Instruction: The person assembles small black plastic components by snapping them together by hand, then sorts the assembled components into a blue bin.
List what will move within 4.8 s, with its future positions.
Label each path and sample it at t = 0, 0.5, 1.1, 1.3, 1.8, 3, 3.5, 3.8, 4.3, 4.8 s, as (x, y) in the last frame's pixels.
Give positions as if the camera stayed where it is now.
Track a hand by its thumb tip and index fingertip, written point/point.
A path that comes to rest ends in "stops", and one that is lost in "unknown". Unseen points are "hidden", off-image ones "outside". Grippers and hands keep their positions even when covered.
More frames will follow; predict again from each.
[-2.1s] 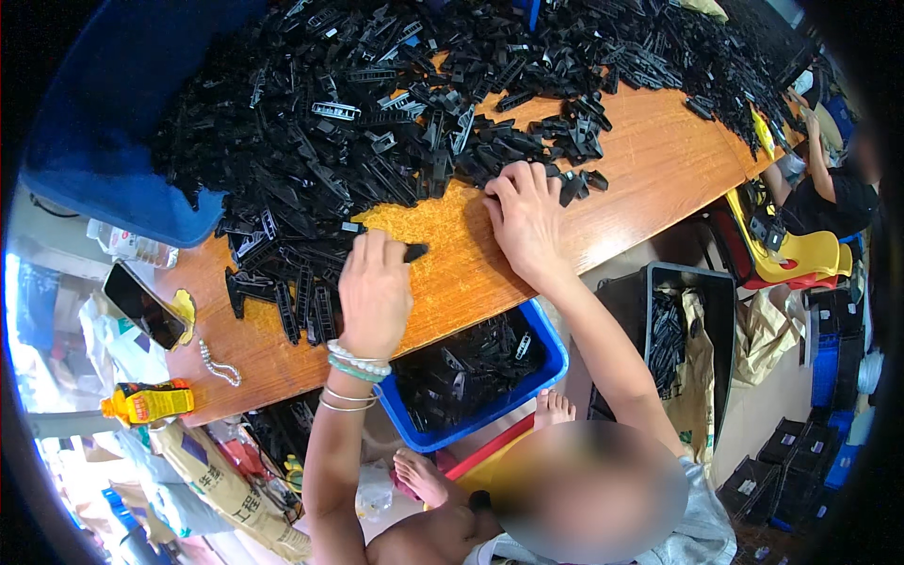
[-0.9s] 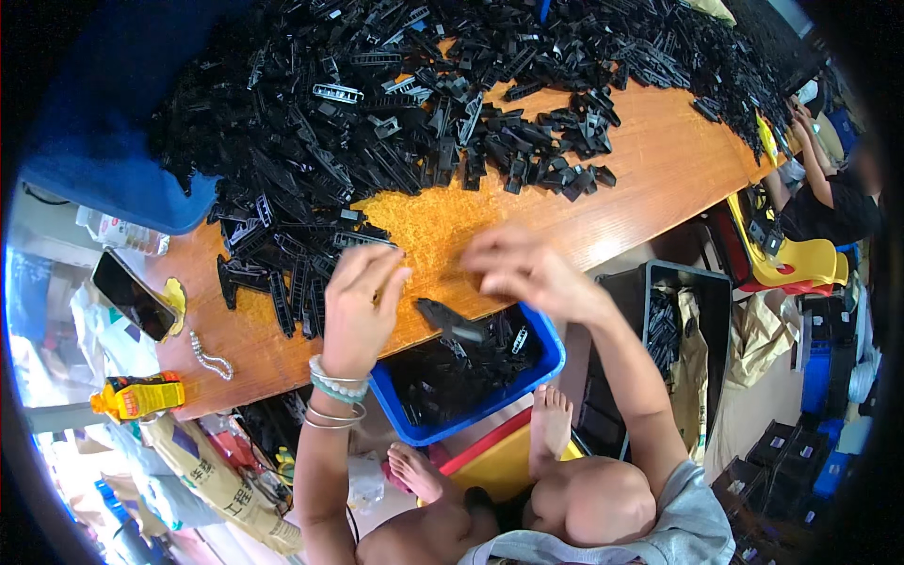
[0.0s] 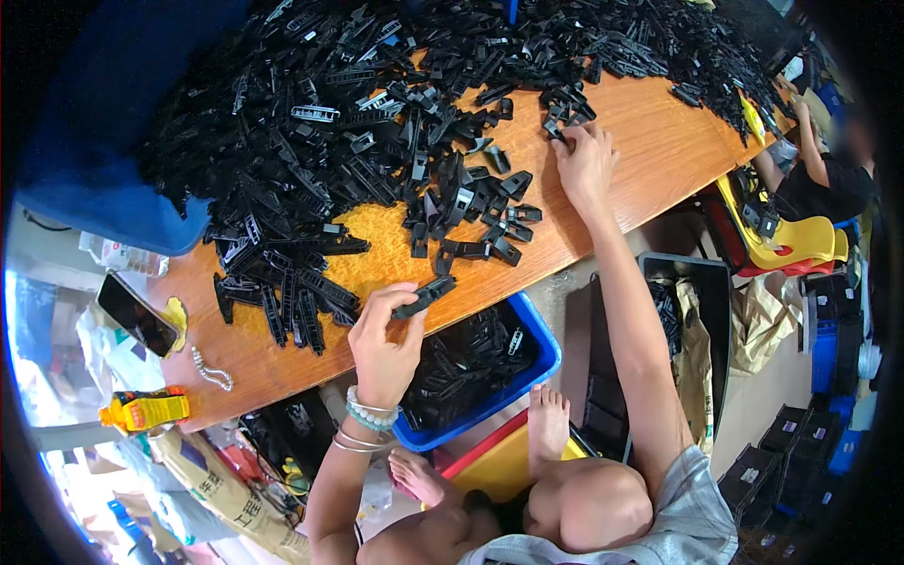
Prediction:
long black plastic piece: (422, 297) (436, 307) (435, 331) hidden hidden hidden hidden hidden hidden hidden
small black plastic clip: (559, 134) (463, 300) hidden hidden hidden hidden hidden hidden hidden hidden
long black plastic piece: (340, 246) (340, 246) (340, 246) (349, 246) (412, 293) (431, 309) (430, 318) hidden hidden hidden
small black plastic clip: hidden (442, 258) (442, 258) (442, 258) (443, 256) (455, 301) (445, 317) hidden hidden hidden
long black plastic piece: hidden hidden hidden hidden (326, 291) (326, 291) (326, 291) (332, 295) (389, 278) (415, 290)
small black plastic clip: hidden hidden hidden hidden hidden (479, 255) (479, 255) (478, 253) (447, 285) (459, 281)
long black plastic piece: hidden hidden hidden hidden hidden hidden hidden (345, 312) (406, 287) (387, 254)
left hand: (420, 311)/(408, 297) (422, 320)/(413, 305) (408, 298)/(397, 279) (353, 253)/(351, 241) (407, 307)/(404, 294) (410, 324)/(408, 305) (421, 330)/(419, 308) (347, 317)/(345, 281) (382, 284)/(382, 262) (398, 302)/(401, 283)
right hand: (557, 143)/(564, 137) (476, 307)/(467, 285) (466, 317)/(458, 300) (502, 257)/(504, 231) (454, 272)/(452, 259) (466, 318)/(455, 290) (457, 331)/(449, 307) (490, 269)/(479, 242) (455, 296)/(454, 271) (466, 294)/(469, 270)

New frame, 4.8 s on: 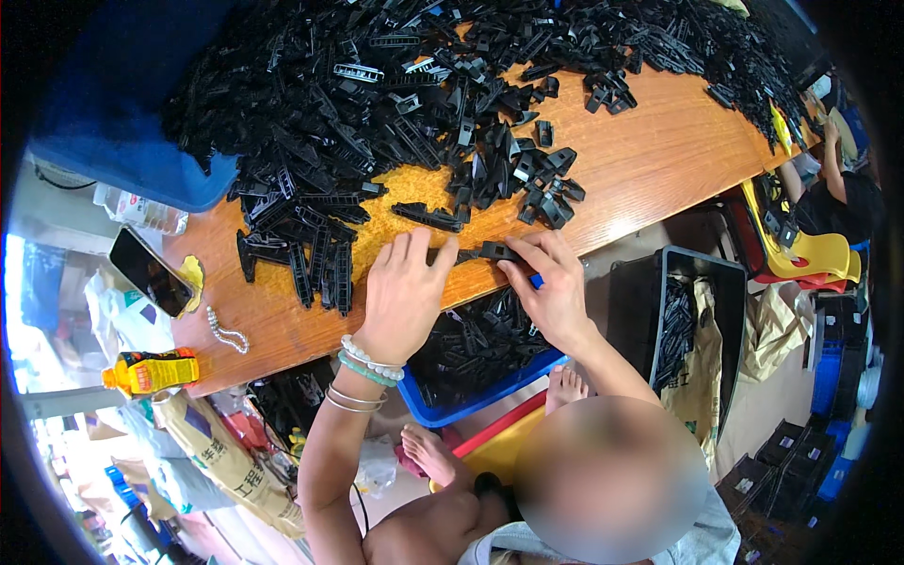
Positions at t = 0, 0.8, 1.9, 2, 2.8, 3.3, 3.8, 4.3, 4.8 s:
long black plastic piece: (455, 256) (462, 280) hidden hidden hidden hidden hidden hidden hidden
small black plastic clip: (497, 251) (489, 279) hidden hidden hidden hidden hidden hidden hidden
long black plastic piece: (427, 216) (427, 216) (439, 269) (438, 270) (438, 274) hidden hidden hidden hidden
small black plastic clip: hidden hidden (471, 265) (468, 265) (452, 272) hidden hidden hidden hidden
long black plastic piece: (343, 277) (343, 277) (343, 277) (343, 277) (343, 277) (373, 263) (417, 266) (451, 287) (459, 288)
small black plastic clip: hidden hidden hidden hidden hidden (530, 211) (502, 236) (480, 282) (481, 285)
left hand: (434, 268)/(438, 248) (454, 292)/(445, 271) (417, 281)/(411, 261) (417, 281)/(411, 262) (428, 285)/(425, 265) (374, 291)/(364, 282) (401, 266)/(387, 264) (438, 301)/(430, 285) (445, 301)/(438, 285)
right hand: (504, 265)/(509, 241) (498, 292)/(496, 265) (470, 266)/(458, 247) (470, 269)/(459, 247) (456, 286)/(448, 262) (531, 225)/(532, 202) (496, 246)/(496, 213) (492, 292)/(487, 270) (498, 294)/(492, 271)

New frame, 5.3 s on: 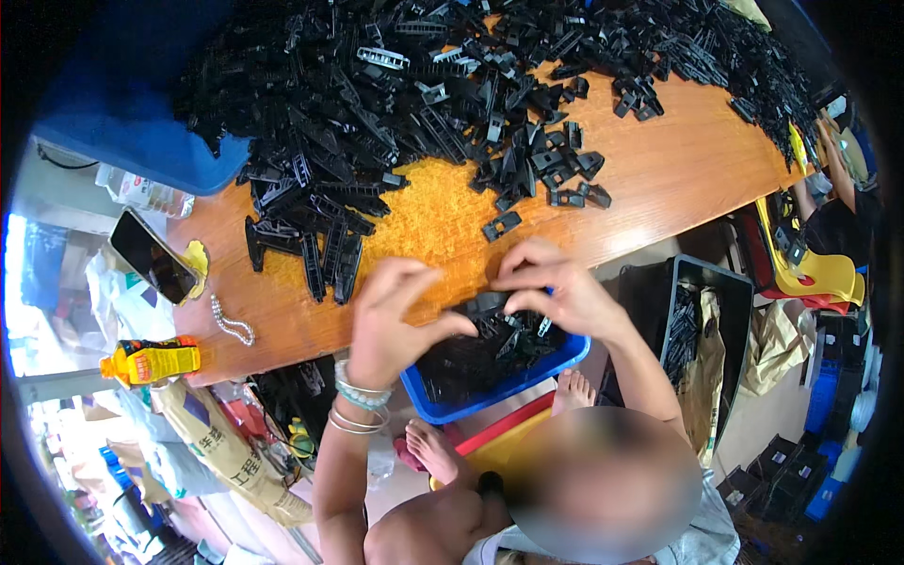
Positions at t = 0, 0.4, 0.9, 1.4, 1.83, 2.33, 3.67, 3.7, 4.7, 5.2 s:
long black plastic piece: (346, 268) (400, 262) (460, 274) (462, 276) hidden hidden hidden hidden hidden hidden
small black plastic clip: (501, 225) (496, 237) (498, 252) (480, 276) hidden hidden hidden hidden hidden hidden
long black plastic piece: (332, 253) (332, 253) (332, 253) (332, 253) (352, 255) (441, 271) (477, 279) (473, 280) (467, 275) hidden
small black plastic clip: hidden hidden hidden hidden hidden (534, 190) (488, 224) (482, 238) (485, 284) hidden
long black plastic piece: hidden hidden hidden hidden hidden (354, 228) (354, 228) (354, 228) (354, 228) (380, 232)
left hand: (462, 313)/(439, 280) (394, 284)/(391, 268) (445, 281)/(438, 259) (457, 287)/(454, 265) (370, 273)/(356, 262) (430, 301)/(437, 283) (445, 290)/(446, 271) (445, 289)/(445, 271) (449, 298)/(450, 278) (380, 244)/(385, 228)
right hand: (506, 312)/(494, 286) (493, 242)/(493, 220) (502, 263)/(487, 228) (484, 290)/(483, 267) (523, 226)/(520, 213) (544, 200)/(527, 170) (488, 239)/(488, 211) (481, 252)/(478, 222) (491, 295)/(485, 272) (541, 229)/(554, 210)

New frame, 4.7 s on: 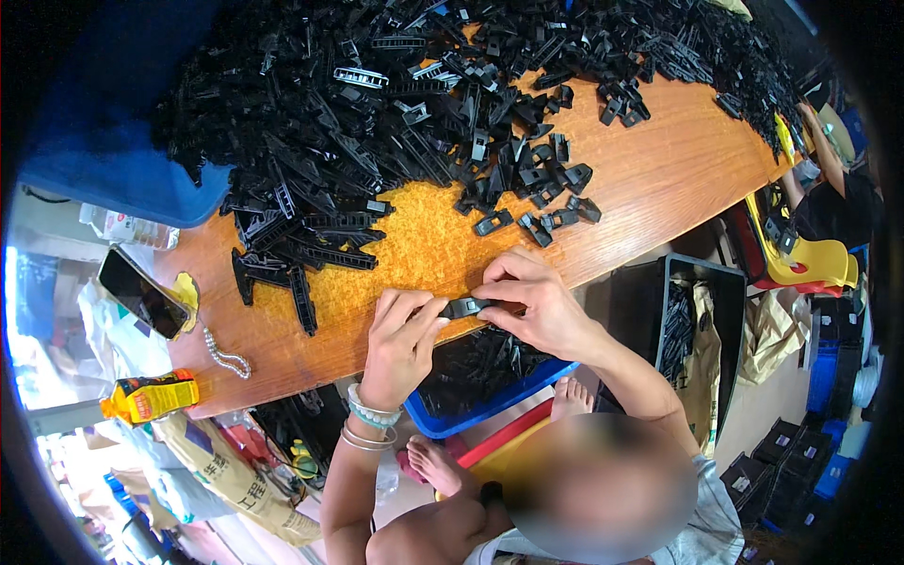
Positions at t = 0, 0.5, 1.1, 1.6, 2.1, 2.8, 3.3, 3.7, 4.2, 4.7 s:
long black plastic piece: (343, 258) (366, 260) (426, 288) (435, 294) hidden hidden hidden hidden hidden hidden
small black plastic clip: (535, 229) (534, 228) (460, 278) (451, 292) hidden hidden hidden hidden hidden hidden
long black plastic piece: hidden hidden (356, 240) (356, 240) (385, 249) (448, 296) hidden hidden hidden hidden
small black plastic clip: (493, 222) (493, 222) (493, 222) (493, 222) (488, 221) (475, 290) hidden hidden hidden hidden
long black plastic piece: (304, 301) (304, 301) (304, 301) (304, 301) (304, 301) (304, 301) (308, 315) (396, 287) (420, 300) (435, 300)
small black plastic clip: hidden hidden (583, 209) (583, 209) (583, 209) (583, 209) (583, 209) (558, 221) (456, 288) (462, 293)
left hand: (441, 320)/(441, 300) (368, 270)/(371, 253) (414, 300)/(405, 282) (430, 304)/(425, 284) (390, 255)/(387, 242) (437, 306)/(429, 288) (336, 286)/(318, 281) (391, 299)/(386, 294) (417, 305)/(408, 291) (422, 310)/(414, 294)
right hand: (483, 315)/(476, 293) (530, 244)/(542, 224) (468, 271)/(451, 264) (458, 301)/(447, 280) (500, 228)/(497, 215) (485, 304)/(476, 278) (512, 286)/(511, 259) (561, 226)/(558, 215) (465, 287)/(451, 268) (473, 302)/(462, 280)

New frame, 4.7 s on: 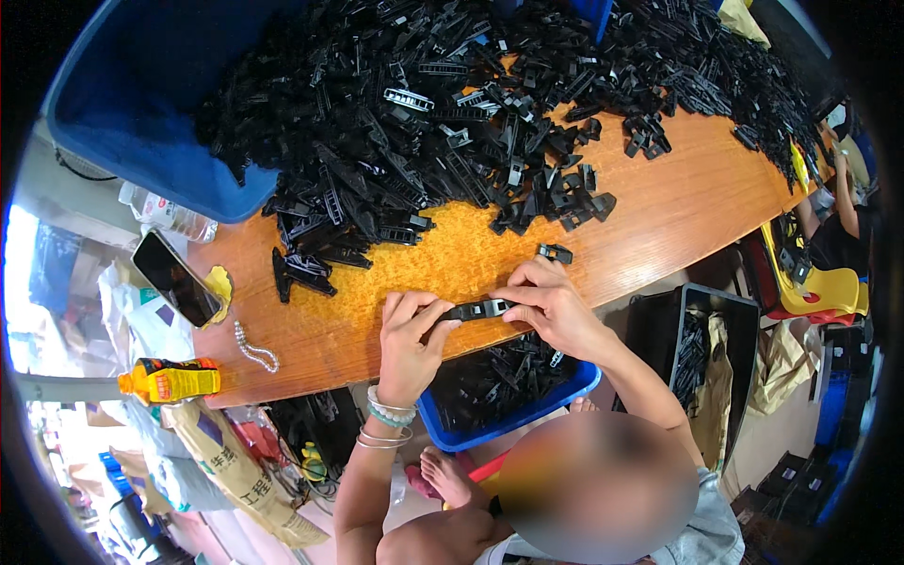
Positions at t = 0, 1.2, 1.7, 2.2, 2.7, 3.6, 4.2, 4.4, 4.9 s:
bunch of long black plastic pieces: (388, 158) (373, 174) (387, 208) (391, 216) stops
long black plastic piece: hidden hidden hidden (410, 331) (504, 280) (496, 295) hidden hidden hidden
small black plastic clip: hidden hidden hidden (549, 249) (560, 260) (511, 294) hidden hidden hidden
long black plastic piece: hidden hidden hidden (470, 231) (470, 231) (470, 231) (483, 256) (491, 294) (508, 289)
small black plastic clip: hidden hidden hidden hidden hidden hidden (542, 211) (569, 226) (553, 271)
left hand: (452, 321)/(446, 306) (336, 209)/(308, 170) (340, 233)/(297, 195) (425, 327)/(406, 326) (502, 272)/(497, 268) (485, 306)/(483, 290) (478, 281)/(488, 255) (485, 315)/(475, 296) (492, 297)/(500, 273)
right hand: (501, 316)/(492, 296) (386, 125)/(403, 98) (409, 131)/(418, 107) (551, 254)/(555, 247) (562, 261)/(551, 237) (519, 304)/(505, 284) (535, 229)/(539, 214) (586, 220)/(571, 213) (557, 285)/(555, 261)

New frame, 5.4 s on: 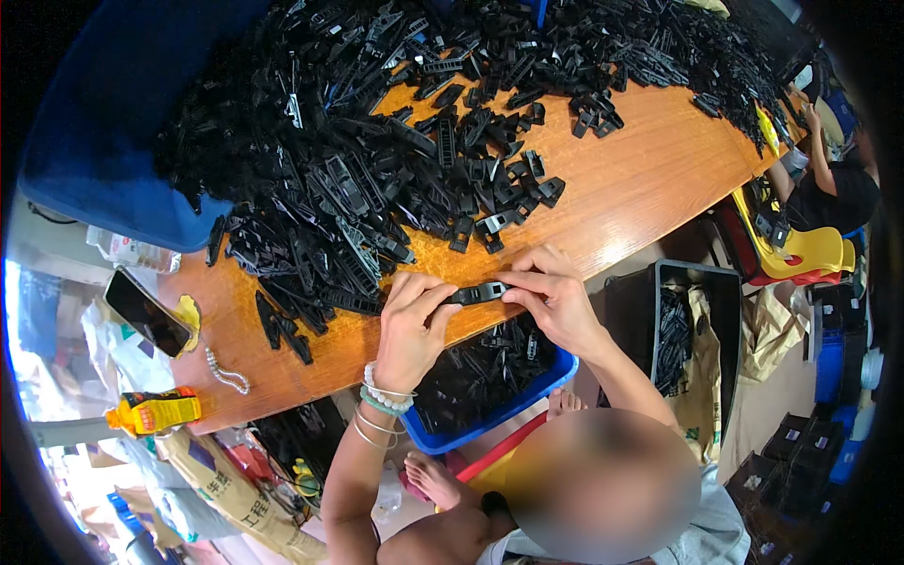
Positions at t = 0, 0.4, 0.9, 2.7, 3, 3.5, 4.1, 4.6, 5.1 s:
small black plastic clip: hidden hidden (486, 236) (499, 292) (483, 304) hidden hidden hidden hidden
long black plastic piece: hidden hidden (356, 303) (356, 303) (356, 303) (408, 319) (447, 308) (442, 314) hidden
small black plastic clip: hidden hidden (463, 235) (463, 235) (463, 235) (466, 236) (476, 294) (455, 308) hidden
left hand: (455, 307)/(450, 290) (431, 256)/(430, 223) (473, 315)/(476, 284) (451, 310)/(445, 296) (460, 317)/(449, 299) (407, 328)/(406, 305) (434, 323)/(429, 304) (439, 328)/(433, 307) (408, 310)/(409, 282)
right hand: (500, 297)/(497, 279) (486, 318)/(469, 298) (516, 277)/(514, 250) (508, 302)/(500, 276) (494, 314)/(487, 291) (477, 247)/(475, 231) (481, 307)/(469, 281) (467, 322)/(458, 309) (464, 234)/(458, 220)

